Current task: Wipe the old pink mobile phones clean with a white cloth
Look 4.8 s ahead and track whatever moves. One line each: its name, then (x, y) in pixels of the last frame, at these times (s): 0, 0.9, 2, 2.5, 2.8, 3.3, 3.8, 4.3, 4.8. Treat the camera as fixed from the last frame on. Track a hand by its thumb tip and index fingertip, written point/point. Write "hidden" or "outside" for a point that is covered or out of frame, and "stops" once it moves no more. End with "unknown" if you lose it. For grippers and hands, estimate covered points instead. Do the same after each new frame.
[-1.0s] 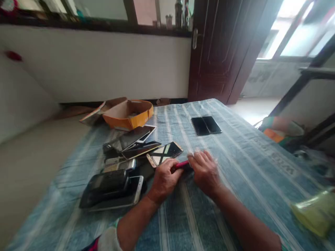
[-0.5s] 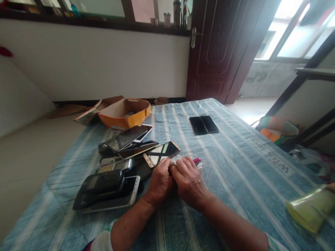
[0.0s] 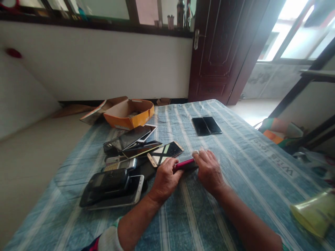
right hand: (197, 160)/(192, 155) (191, 165)/(187, 154) (192, 168)/(186, 156) (192, 168)/(185, 157) (199, 165)/(192, 154) (198, 164)/(190, 152) (194, 160)/(187, 152) (189, 165)/(184, 163) (202, 160)/(192, 157)

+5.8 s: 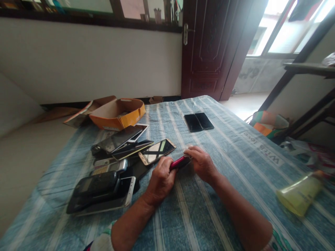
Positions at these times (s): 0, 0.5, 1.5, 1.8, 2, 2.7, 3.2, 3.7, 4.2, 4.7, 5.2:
pink mobile phone: (180, 162) (182, 160) (181, 160) (178, 162) (178, 161) (176, 162) (178, 165) (170, 167) (170, 167) (172, 165) (172, 165)
white cloth: (187, 153) (196, 156) (193, 155) (185, 156) (188, 157) (183, 160) (186, 149) (172, 150) (171, 149) (173, 150) (181, 162)
left hand: (173, 167)/(175, 165) (174, 167)/(175, 164) (176, 165)/(177, 160) (178, 164)/(180, 162) (177, 164)/(180, 162) (179, 163)/(181, 163) (179, 166)/(182, 167) (172, 162)/(176, 160) (170, 159)/(171, 157) (173, 159)/(172, 157) (174, 162)/(172, 160)
right hand: (192, 157)/(182, 156) (198, 153)/(191, 147) (188, 160)/(185, 150) (183, 162)/(179, 153) (183, 163)/(181, 155) (186, 161)/(178, 163) (190, 163)/(181, 167) (175, 164)/(167, 152) (174, 163)/(168, 151) (176, 162)/(169, 153) (179, 169)/(175, 152)

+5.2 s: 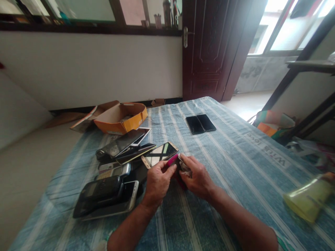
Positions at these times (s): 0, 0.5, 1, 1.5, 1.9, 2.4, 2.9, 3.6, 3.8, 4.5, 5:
pink mobile phone: (175, 168) (178, 172) (179, 175) (179, 176) (180, 177) (182, 177) (180, 177) (181, 178) (183, 177) (183, 179) (183, 173)
white cloth: (184, 165) (184, 162) (182, 158) (181, 160) (181, 159) (186, 157) (180, 159) (177, 157) (185, 160) (177, 156) (190, 166)
left hand: (176, 165)/(175, 163) (177, 166)/(176, 165) (176, 166)/(176, 167) (177, 167)/(177, 169) (177, 167)/(177, 169) (179, 167)/(178, 169) (178, 168)/(178, 170) (178, 168)/(177, 170) (179, 168)/(178, 170) (180, 169)/(179, 168) (180, 168)/(178, 163)
right hand: (182, 172)/(178, 155) (182, 167)/(177, 157) (184, 168)/(175, 164) (183, 165)/(175, 163) (182, 166)/(175, 165) (188, 162)/(180, 160) (182, 167)/(174, 166) (180, 168)/(171, 162) (185, 161)/(179, 156) (180, 163)/(173, 162) (185, 159)/(180, 161)

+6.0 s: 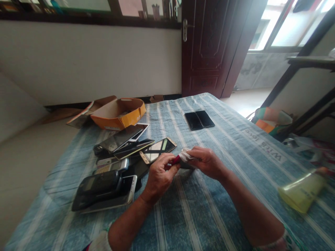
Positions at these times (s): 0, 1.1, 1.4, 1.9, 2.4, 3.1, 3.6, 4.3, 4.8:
pink mobile phone: (180, 162) (181, 165) (185, 163) (176, 160) (180, 160) (177, 163) (189, 154) (182, 160) (181, 162)
white cloth: (185, 155) (185, 153) (196, 150) (183, 150) (191, 148) (184, 153) (175, 159) (196, 148) (190, 151)
right hand: (186, 161)/(184, 163) (187, 153)/(190, 166) (196, 149)/(198, 158) (185, 159)/(175, 157) (194, 154)/(187, 149) (188, 161)/(179, 154) (179, 171)/(170, 162) (199, 155)/(191, 147) (193, 159)/(186, 151)

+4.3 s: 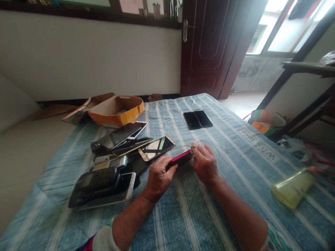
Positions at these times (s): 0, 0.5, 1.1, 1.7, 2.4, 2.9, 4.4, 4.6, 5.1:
pink mobile phone: (181, 158) (179, 160) (178, 162) (181, 159) (176, 164) (178, 163) (179, 160) (180, 158) (187, 152)
white cloth: (194, 146) (188, 150) (186, 150) (194, 154) (183, 152) (187, 151) (192, 146) stops
left hand: (176, 164)/(177, 163) (175, 165)/(177, 163) (175, 166)/(177, 163) (174, 167)/(176, 164) (175, 167)/(178, 164) (175, 168)/(177, 165) (175, 166)/(176, 165) (177, 165)/(177, 164) (188, 153)/(185, 158)
right hand: (197, 153)/(190, 146) (192, 157)/(184, 149) (189, 159)/(181, 152) (199, 152)/(191, 149) (185, 162)/(179, 155) (190, 159)/(182, 152) (193, 153)/(186, 148) (196, 153)/(188, 149) (195, 154)/(190, 155)

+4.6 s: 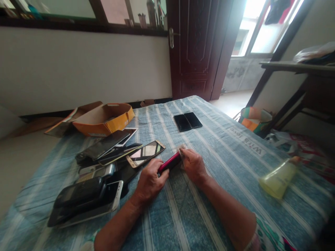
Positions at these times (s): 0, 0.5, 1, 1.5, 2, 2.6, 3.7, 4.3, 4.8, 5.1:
pink mobile phone: (170, 162) (177, 155) (177, 151) (170, 158) (166, 164) hidden (168, 162) (166, 161) (169, 160) (166, 165)
white cloth: (182, 150) (183, 151) (184, 153) (178, 153) (170, 156) (167, 157) (175, 161) (175, 173) (177, 161) (173, 161)
left hand: (167, 169)/(167, 169) (178, 156)/(175, 162) (180, 151)/(180, 152) (169, 162)/(172, 159) (170, 164)/(173, 162) (169, 164)/(172, 163) (168, 166)/(172, 163) (164, 166)/(168, 163) (171, 165)/(173, 158) (167, 168)/(172, 161)
right hand: (186, 156)/(178, 152) (186, 156)/(180, 158) (188, 152)/(181, 152) (184, 156)/(174, 151) (175, 167)/(164, 158) (173, 169)/(162, 160) (181, 158)/(171, 153) (178, 164)/(168, 162) (182, 158)/(172, 154) (179, 161)/(168, 157)

